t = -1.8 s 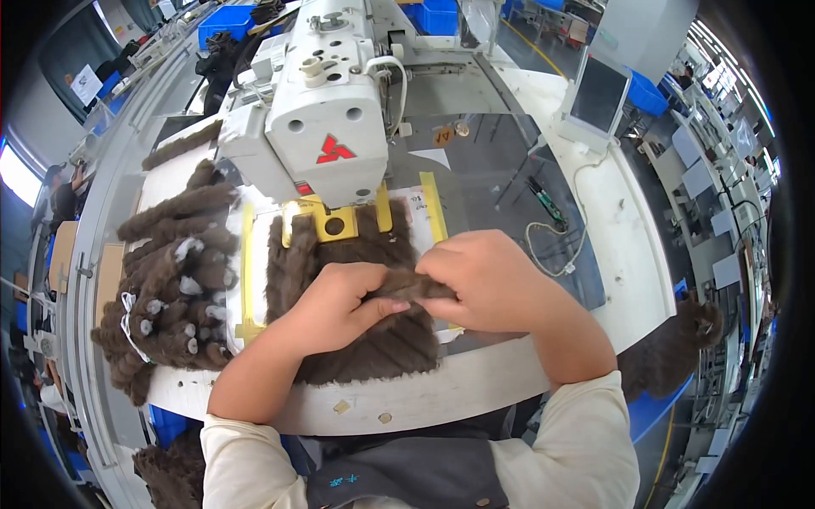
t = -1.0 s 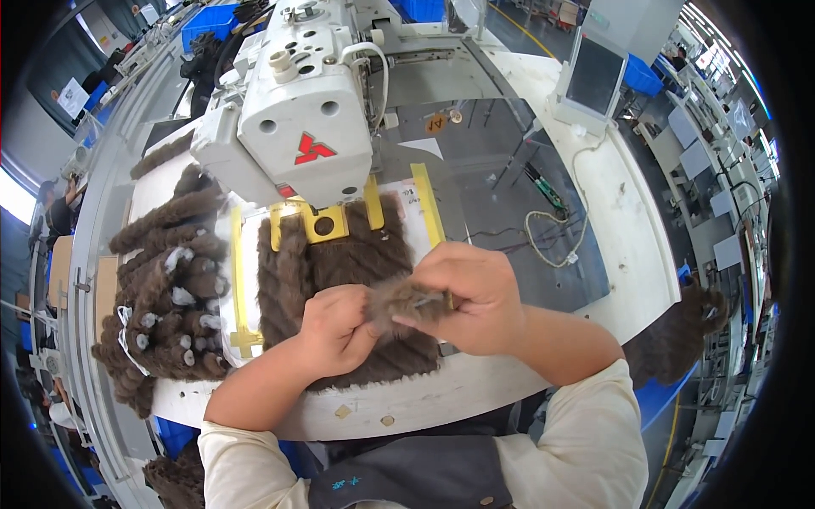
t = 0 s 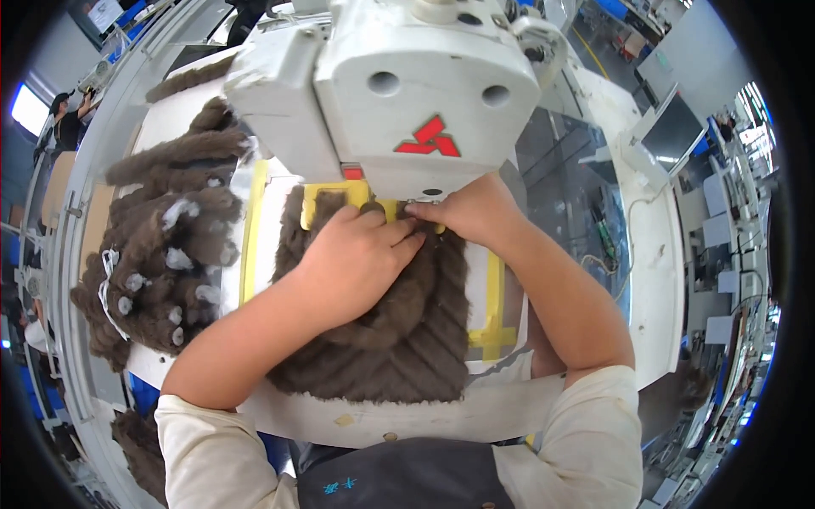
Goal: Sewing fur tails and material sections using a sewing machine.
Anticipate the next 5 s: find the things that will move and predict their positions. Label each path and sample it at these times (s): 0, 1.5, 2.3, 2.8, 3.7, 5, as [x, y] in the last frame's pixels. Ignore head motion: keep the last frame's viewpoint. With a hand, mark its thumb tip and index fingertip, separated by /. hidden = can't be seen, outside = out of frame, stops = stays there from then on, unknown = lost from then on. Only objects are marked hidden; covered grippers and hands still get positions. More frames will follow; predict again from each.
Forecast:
brown fur strip: [376, 331] [381, 335] [384, 335] [386, 330] [400, 323] [402, 322]
left hand: [386, 259]/[412, 236] [397, 251]/[399, 241] [405, 250]/[402, 242] [405, 252]/[404, 244] [397, 277]/[421, 243] [405, 255]/[416, 228]
right hand: [416, 205]/[428, 190] [434, 200]/[434, 173] [451, 240]/[442, 229] [444, 230]/[443, 224] [447, 223]/[438, 221] [478, 188]/[471, 174]

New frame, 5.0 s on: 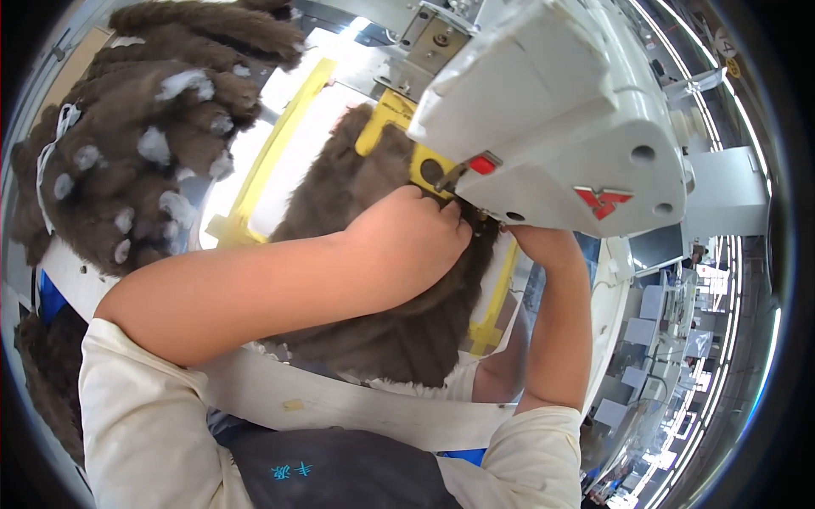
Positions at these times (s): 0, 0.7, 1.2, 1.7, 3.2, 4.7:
brown fur strip: [382, 312] [382, 294] [370, 294] [368, 310] [416, 338] [440, 349]
brown chevron fur panel: [382, 318] [369, 308] [365, 305] [358, 307] [410, 307] [435, 313]
left hand: [423, 250]/[442, 227] [410, 239]/[434, 216] [397, 230]/[427, 212] [383, 248]/[426, 233] [415, 290]/[441, 274] [423, 315]/[446, 284]
right hand: [500, 214]/[500, 198] [482, 244]/[472, 224] [460, 250]/[444, 228] [456, 261]/[437, 243] [565, 223]/[575, 204] [544, 335]/[546, 281]

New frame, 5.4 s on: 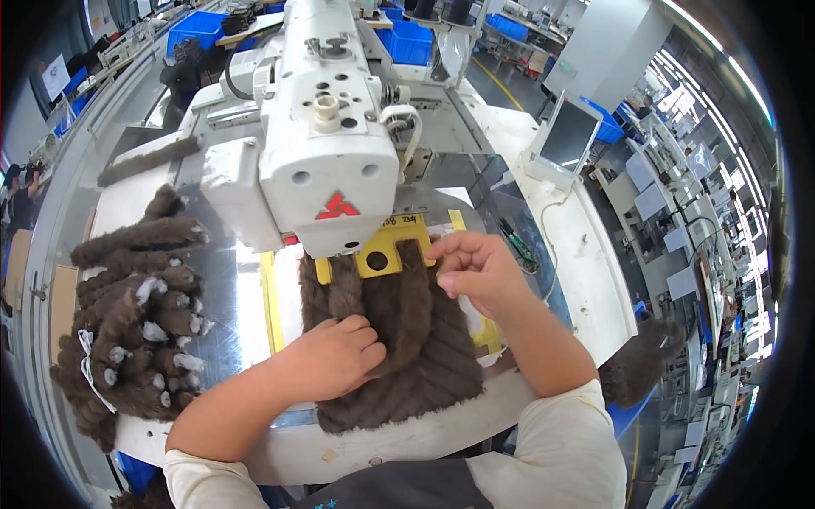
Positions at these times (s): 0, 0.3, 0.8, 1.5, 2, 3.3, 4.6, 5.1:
brown fur strip: [392, 361] [407, 383] [447, 396] [636, 413] hidden hidden hidden hidden
brown chevron fur panel: [392, 333] [400, 354] [452, 356] [650, 383] [583, 386] hidden hidden hidden
left hand: [369, 376]/[368, 359] [385, 396]/[384, 381] [382, 424]/[402, 401] [379, 386]/[390, 354] [366, 361]/[379, 337] [92, 395]/[83, 386] unknown
right hand: [442, 283]/[427, 258] [469, 296]/[462, 277] [500, 315]/[493, 287] [673, 371]/[668, 358] [589, 363]/[593, 359] [498, 323]/[497, 318] [487, 310]/[484, 307] [481, 314]/[479, 310]

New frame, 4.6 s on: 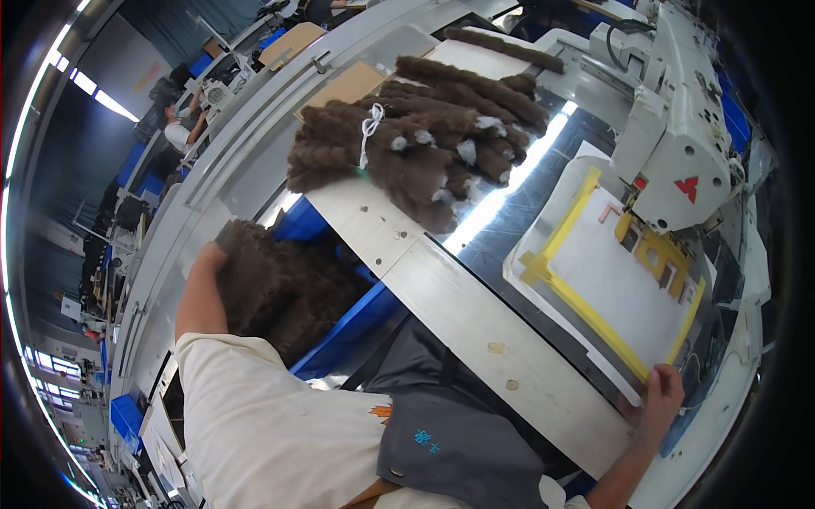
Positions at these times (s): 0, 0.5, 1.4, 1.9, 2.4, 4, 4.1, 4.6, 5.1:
brown chevron fur panel: [267, 282] [255, 272] [653, 391] [651, 371] [579, 367] [578, 345] [579, 344] [581, 340] [594, 347]
left hand: [227, 256]/[219, 253] [222, 223]/[216, 224] [656, 349]/[648, 333] [597, 307]/[616, 260] [583, 287]/[594, 273] [604, 209]/[607, 191] [609, 206]/[609, 186] [593, 193]/[590, 172] [591, 271]/[598, 241]
right hand: [657, 375]/[657, 371] [653, 373]/[654, 369] [688, 385]/[707, 365] [690, 427]/[708, 418] [652, 359]/[656, 345] [686, 287]/[689, 279] [685, 284]/[689, 274] [694, 290]/[713, 280] [676, 299]/[676, 292]

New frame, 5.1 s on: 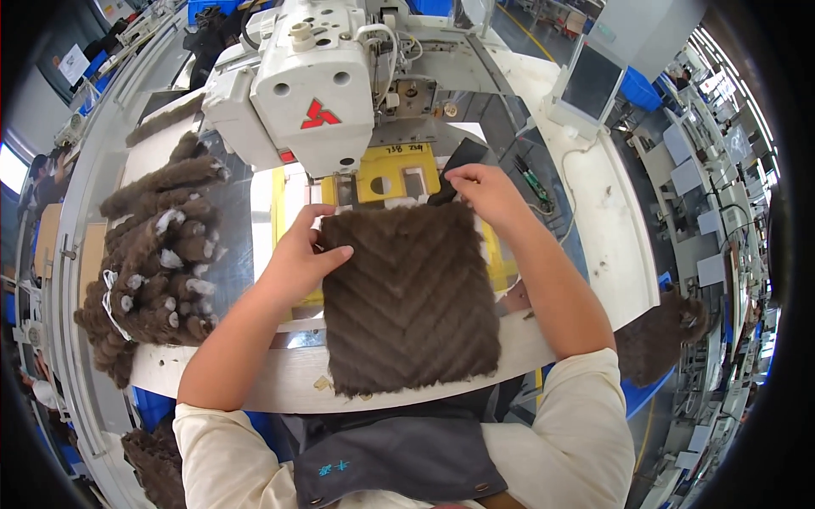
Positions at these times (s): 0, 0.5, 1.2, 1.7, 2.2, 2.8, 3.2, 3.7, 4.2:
brown chevron fur panel: [410, 296] [401, 295] [411, 299] [400, 291] [398, 295] [394, 269] stops
left hand: [340, 251]/[329, 218] [330, 245]/[327, 226] [357, 256]/[363, 235] [337, 246]/[336, 224] [327, 250]/[319, 230] [323, 222]/[321, 208] [314, 222]/[314, 206] [309, 226]/[311, 215] [304, 224]/[308, 208]
right hand: [451, 185]/[448, 177] [463, 197]/[471, 179] [477, 243]/[484, 224] [467, 240]/[475, 215] [458, 239]/[460, 217] [454, 210]/[455, 193] [448, 203]/[449, 183] [444, 212]/[448, 182] [444, 217]/[443, 193]

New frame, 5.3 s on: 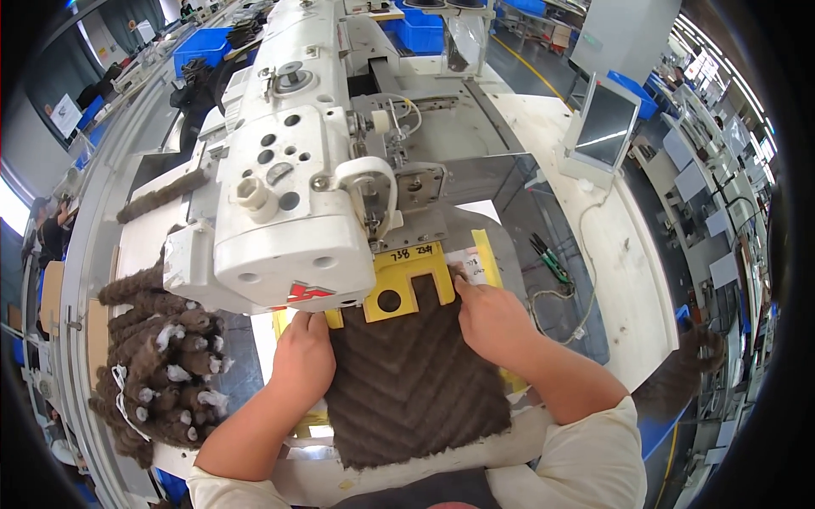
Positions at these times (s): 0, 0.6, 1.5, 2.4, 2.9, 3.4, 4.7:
brown chevron fur panel: [414, 375] [413, 373] [412, 365] [410, 353] [409, 361] [407, 366] [416, 423]
brown fur strip: [138, 281] [138, 281] [138, 281] [138, 281] [152, 275] [107, 229] [434, 386]
left hand: [319, 334]/[322, 322] [319, 334]/[315, 312] [312, 326]/[311, 305] [226, 349]/[219, 340] [165, 274]/[162, 257] [98, 236]/[88, 220] [387, 413]/[370, 373]
right hand: [465, 308]/[458, 285] [461, 306]/[457, 284] [461, 296]/[455, 264] [476, 285]/[465, 252] [464, 286]/[455, 258] [455, 292]/[448, 260] [419, 413]/[417, 380]

